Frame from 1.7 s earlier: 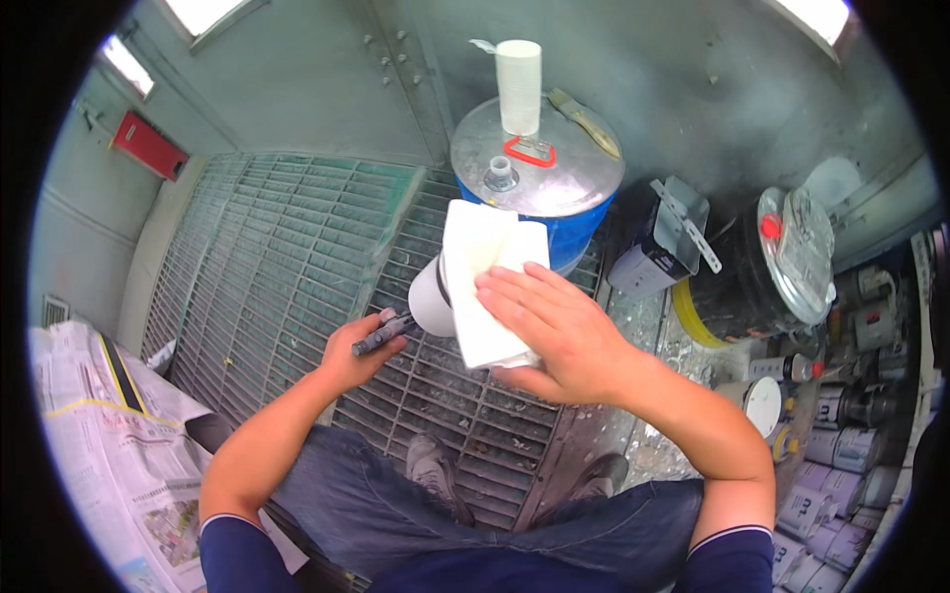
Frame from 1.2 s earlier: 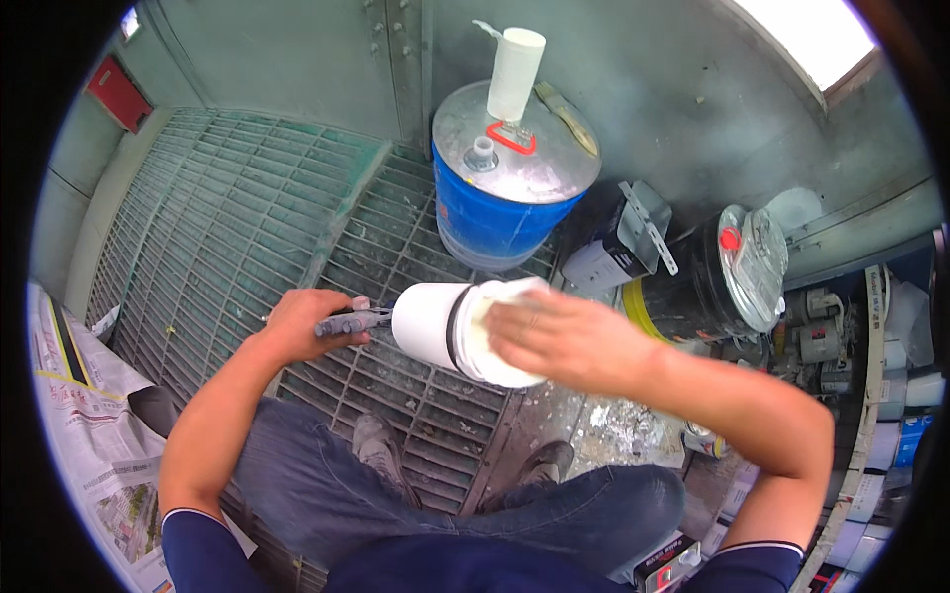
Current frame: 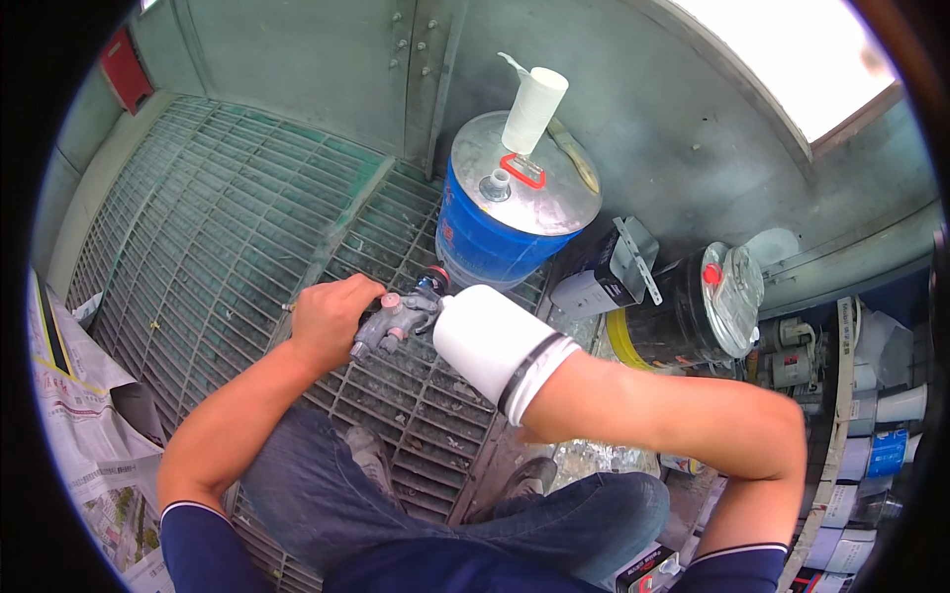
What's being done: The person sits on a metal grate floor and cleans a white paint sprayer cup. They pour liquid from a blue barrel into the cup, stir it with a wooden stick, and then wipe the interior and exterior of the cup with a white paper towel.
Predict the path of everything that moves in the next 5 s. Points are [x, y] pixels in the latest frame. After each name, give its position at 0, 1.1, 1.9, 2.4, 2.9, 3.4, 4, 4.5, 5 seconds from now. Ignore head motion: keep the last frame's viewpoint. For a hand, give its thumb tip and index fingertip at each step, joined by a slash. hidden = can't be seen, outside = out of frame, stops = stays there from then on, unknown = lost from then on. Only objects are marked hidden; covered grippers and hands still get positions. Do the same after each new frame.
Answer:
paint spray gun with white cup: [469, 332] [450, 298] [423, 268] [444, 282] [442, 315] [406, 311] [483, 374] [473, 353] [420, 329]
white paper towel: hidden hidden [536, 283] [525, 295] [463, 289] [497, 272] [452, 373] [500, 312] [490, 227]
left hand: [390, 322]/[375, 294] [391, 309]/[376, 285] [372, 294]/[360, 268] [369, 304]/[364, 276] [353, 311]/[359, 295] [360, 318]/[363, 303] [387, 339]/[393, 327] [369, 327]/[378, 314] [424, 336]/[410, 359]
right hand: [482, 416]/[442, 328] [530, 273]/[457, 262] [545, 390]/[554, 298] [557, 310]/[533, 289] [481, 313]/[487, 285] [457, 342]/[449, 289] [464, 341]/[465, 353] [499, 324]/[481, 332] [449, 305]/[445, 251]

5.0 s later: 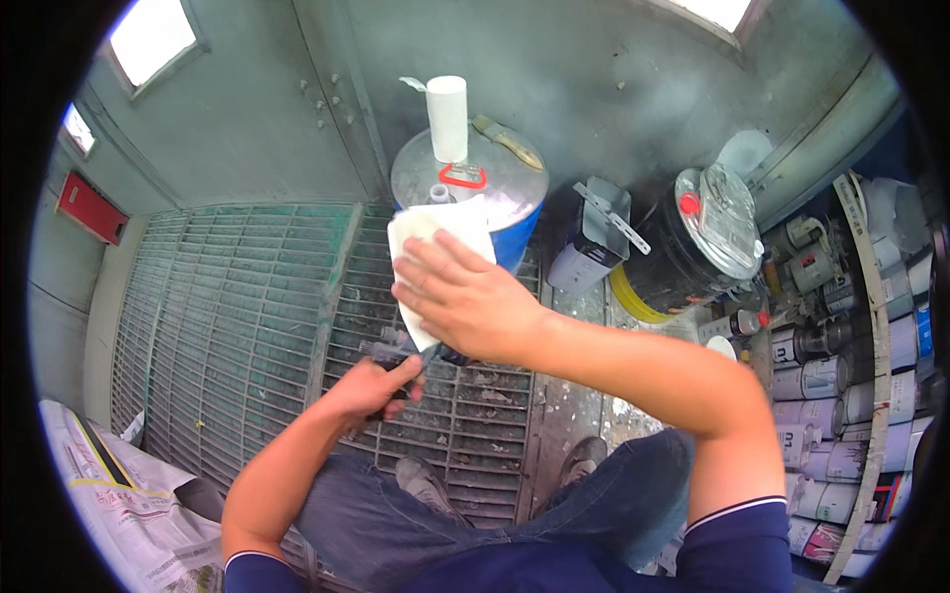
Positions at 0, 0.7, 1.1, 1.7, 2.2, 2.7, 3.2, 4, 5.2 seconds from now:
paint spray gun with white cup: [416, 354] [467, 342] [413, 341] [431, 318] [426, 387] [410, 276] [333, 306] [393, 294] [382, 309]
white paper towel: [438, 245] [445, 216] [437, 212] [408, 360] [498, 307] [509, 302] [514, 327] [506, 267] [574, 292]
left hand: [420, 359]/[416, 383] [445, 395]/[448, 361] [432, 352]/[439, 388] [374, 335]/[357, 320] [399, 368]/[391, 344] [333, 303]/[322, 287] [308, 297]/[284, 273] [367, 331]/[350, 307] [330, 306]/[324, 285]
right hand: [426, 326]/[405, 280] [457, 179]/[388, 235] [417, 293]/[409, 239] [458, 269]/[424, 291] [531, 315]/[491, 263] [499, 260]/[486, 260] [512, 279]/[470, 292] [523, 331]/[521, 310] [622, 268]/[558, 250]

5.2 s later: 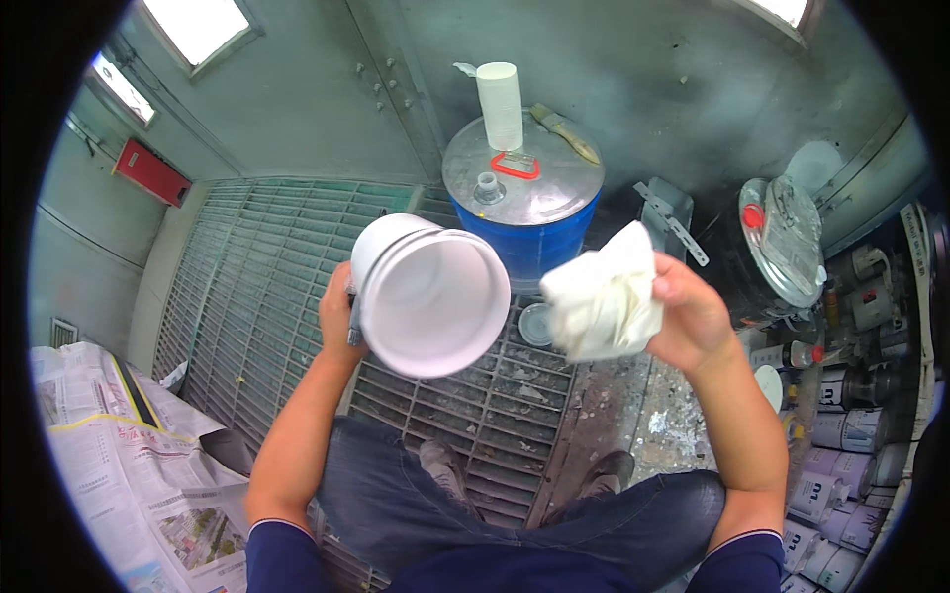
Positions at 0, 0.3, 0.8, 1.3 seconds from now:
paint spray gun with white cup: [420, 292] [411, 329] [439, 332] [451, 325]
white paper towel: [604, 299] [610, 263] [626, 213] [628, 212]
left hand: [367, 284]/[364, 263] [332, 286]/[373, 263] [395, 300]/[381, 259] [393, 302]/[372, 264]
right hand: [659, 279]/[594, 251] [655, 238]/[607, 222] [667, 220]/[651, 195] [672, 214]/[659, 188]

